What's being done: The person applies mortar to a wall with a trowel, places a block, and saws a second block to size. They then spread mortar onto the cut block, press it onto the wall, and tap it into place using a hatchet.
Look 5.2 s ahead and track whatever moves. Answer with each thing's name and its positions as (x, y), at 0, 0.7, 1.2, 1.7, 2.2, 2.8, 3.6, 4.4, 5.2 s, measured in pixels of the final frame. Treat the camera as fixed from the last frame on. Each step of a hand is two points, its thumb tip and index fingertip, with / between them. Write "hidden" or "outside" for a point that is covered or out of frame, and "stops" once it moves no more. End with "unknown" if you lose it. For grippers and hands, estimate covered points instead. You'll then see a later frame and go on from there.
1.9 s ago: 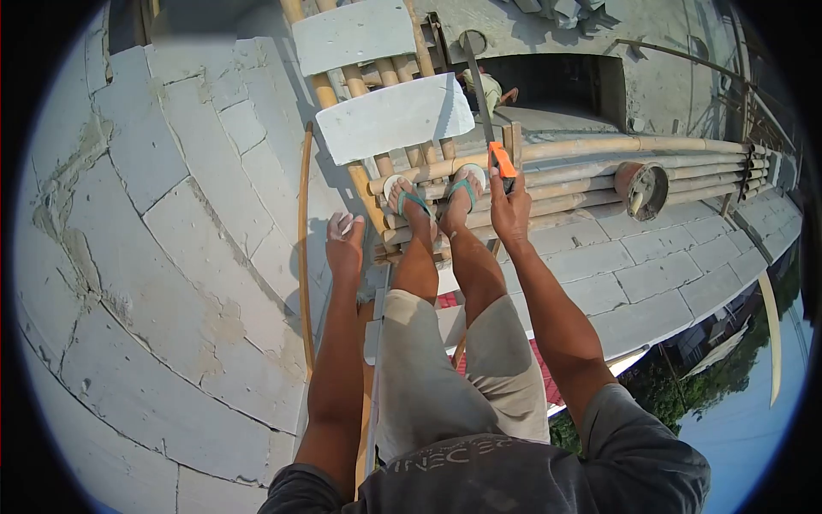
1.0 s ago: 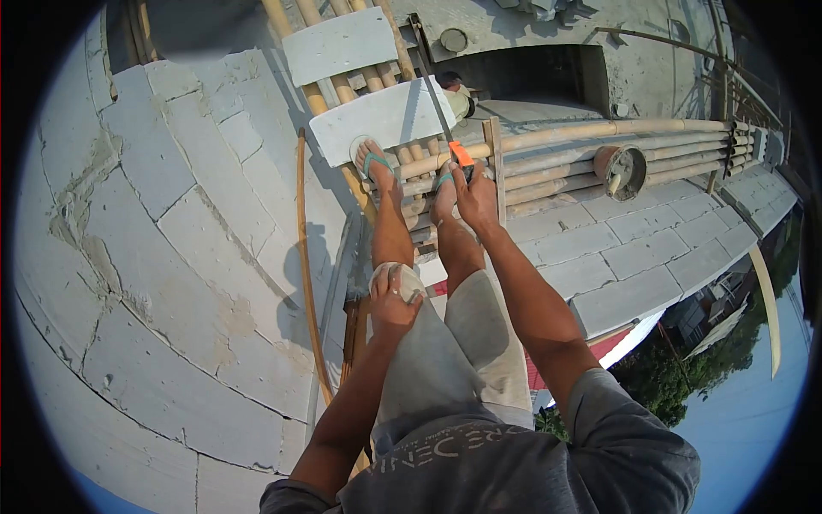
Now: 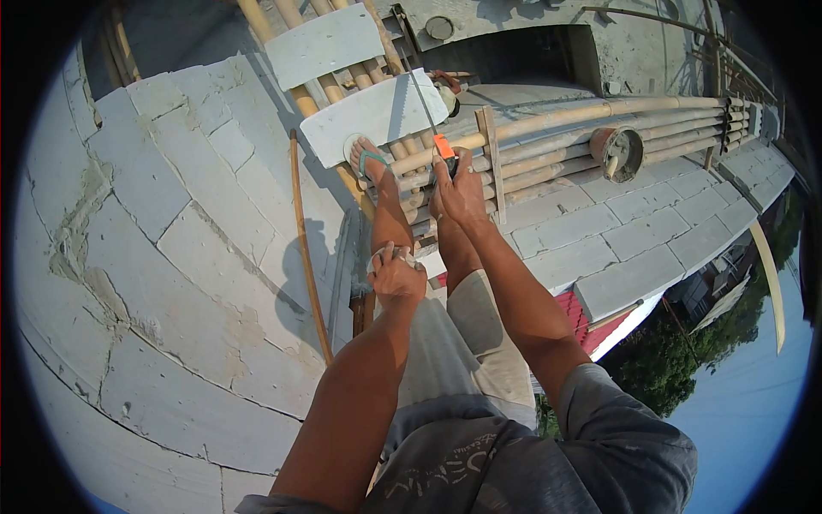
orange-handled hand saw: (430, 121) (436, 122) (432, 120) (432, 119) (431, 118) (431, 118) (427, 117) (425, 99) (417, 92)
right hand: (439, 156)/(455, 148) (445, 158)/(456, 139) (442, 160)/(453, 141) (443, 163)/(453, 143) (439, 164)/(451, 142) (439, 161)/(453, 140) (435, 152)/(447, 132) (425, 108)/(438, 94) (419, 112)/(431, 100)

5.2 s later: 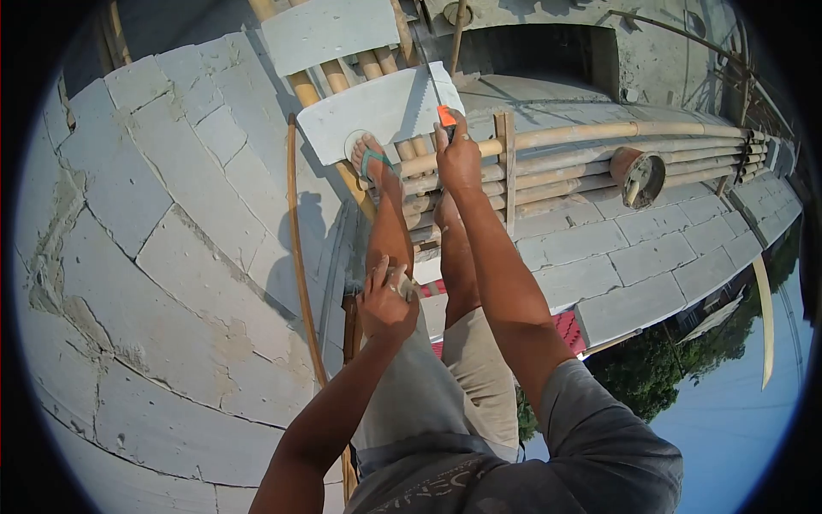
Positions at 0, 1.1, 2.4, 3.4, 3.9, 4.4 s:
left hand: (411, 291)/(402, 262) (417, 101)/(386, 70) (415, 102)/(387, 70) (417, 102)/(387, 70) (417, 108)/(386, 77) (418, 101)/(386, 68)
right hand: (439, 122)/(453, 107) (440, 121)/(452, 122) (439, 113)/(452, 112) (434, 104)/(450, 105) (439, 113)/(452, 114) (439, 123)/(456, 125)

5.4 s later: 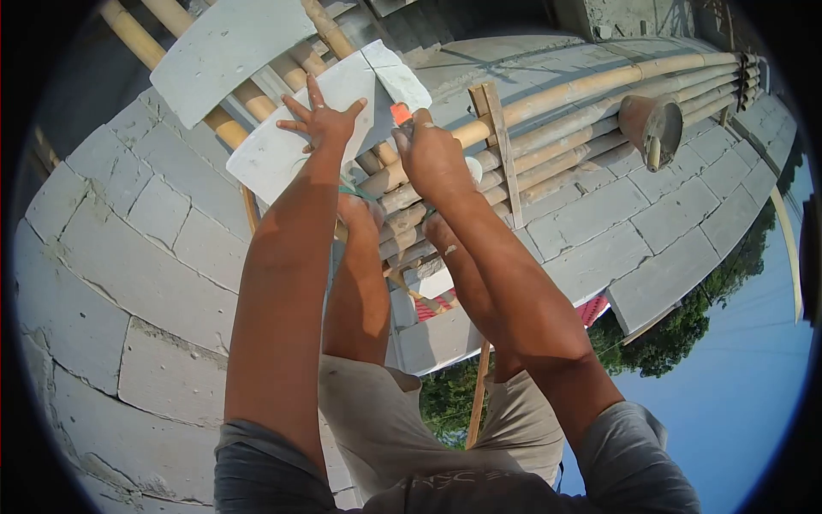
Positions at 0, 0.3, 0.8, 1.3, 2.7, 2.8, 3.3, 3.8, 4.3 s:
orange-handled hand saw: (394, 104) (403, 119) (413, 128) (414, 138) (458, 194) (431, 146) (456, 162) (428, 107) (231, 41)
left hand: (364, 100)/(310, 72) (365, 97)/(309, 73) (364, 99)/(312, 72) (364, 99)/(312, 72) (363, 99)/(304, 75) (364, 101)/(306, 72) (356, 105)/(298, 79) (303, 205)/(291, 199) (339, 206)/(332, 196)
right hand: (400, 139)/(421, 125) (413, 161)/(430, 153) (421, 167)/(439, 157) (425, 181)/(441, 166) (458, 254)/(474, 233) (428, 176)/(446, 163) (459, 217)/(475, 202) (418, 220)/(438, 193) (300, 78)/(292, 57)

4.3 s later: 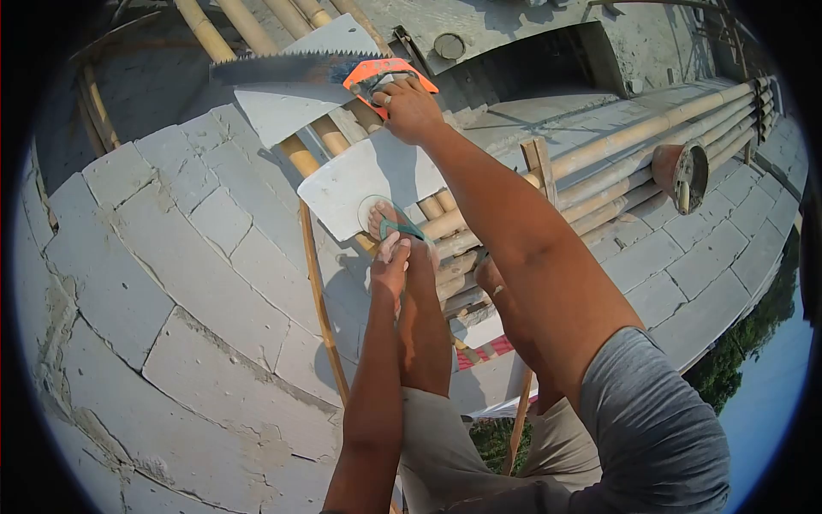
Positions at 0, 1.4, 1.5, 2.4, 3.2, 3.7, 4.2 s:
mortar bucket: (681, 176) (681, 176) (681, 176) (694, 192) (634, 256) (606, 242) (606, 242)
wooden-handled trowel: (685, 191) (685, 191) (685, 191) (685, 191) (685, 191) (566, 237) (583, 261)
left hand: (407, 238)/(398, 231) (391, 327)/(368, 311) (389, 327)/(369, 311) (411, 337)/(394, 319) (428, 352)/(411, 336) (448, 356)/(425, 333) (503, 415)/(499, 381)
right hand: (382, 118)/(376, 98) (680, 215)/(661, 208) (684, 216)/(666, 210) (712, 233)/(706, 227) (645, 251)/(640, 237) (574, 257)/(581, 252) (606, 281)/(597, 287)

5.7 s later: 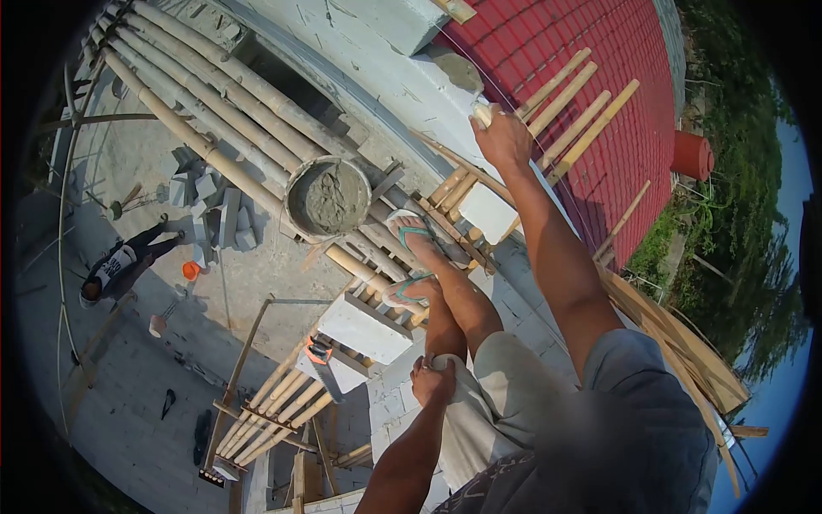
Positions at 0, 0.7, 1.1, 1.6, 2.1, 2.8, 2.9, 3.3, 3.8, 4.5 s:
wooden-handled trowel: (462, 80) (526, 175) (490, 124) (542, 172) (355, 210) (375, 214) (402, 210) (533, 170) (555, 188) (424, 50)
right hand: (475, 116)/(493, 117) (521, 198)/(536, 190) (489, 151)/(507, 138) (536, 201)/(544, 193) (371, 221)/(384, 211) (405, 248)/(410, 232) (429, 251)/(431, 237) (542, 207)/(558, 204) (559, 219)/(572, 222) (384, 36)/(403, 50)

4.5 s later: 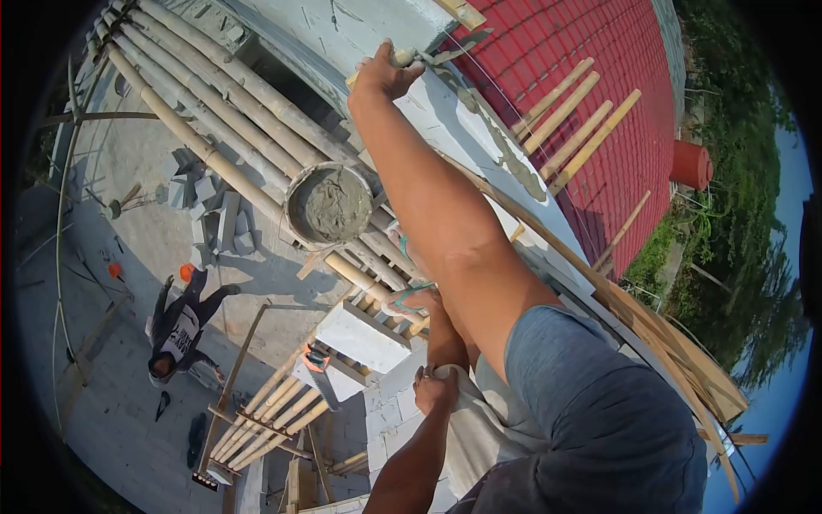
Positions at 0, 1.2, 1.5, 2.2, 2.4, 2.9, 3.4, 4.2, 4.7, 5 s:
white rectangular concrete block: (362, 338) (362, 338) (362, 338) (362, 338) (362, 338) (362, 338) (362, 338) (365, 333) (384, 327) (380, 331)
wooden-handled trowel: (430, 57) (342, 215) (398, 175) (392, 74) (374, 155) (348, 213) stops
left hand: (452, 369)/(431, 363) (464, 368)/(443, 363) (463, 365)/(442, 360) (461, 367)/(442, 362) (461, 365)/(442, 361) (437, 359)/(430, 362) (385, 357)/(405, 358) (356, 343)/(344, 342) (391, 351)/(372, 349) (397, 353)/(374, 358)
right hand: (391, 41)/(410, 56) (342, 221)/(352, 226) (411, 212)/(413, 217) (317, 74)/(369, 74) (341, 208)/(359, 182) (362, 244)/(366, 218) (341, 319)/(346, 301) (367, 327)/(358, 304) (386, 297)/(381, 278) (355, 230)/(359, 201)

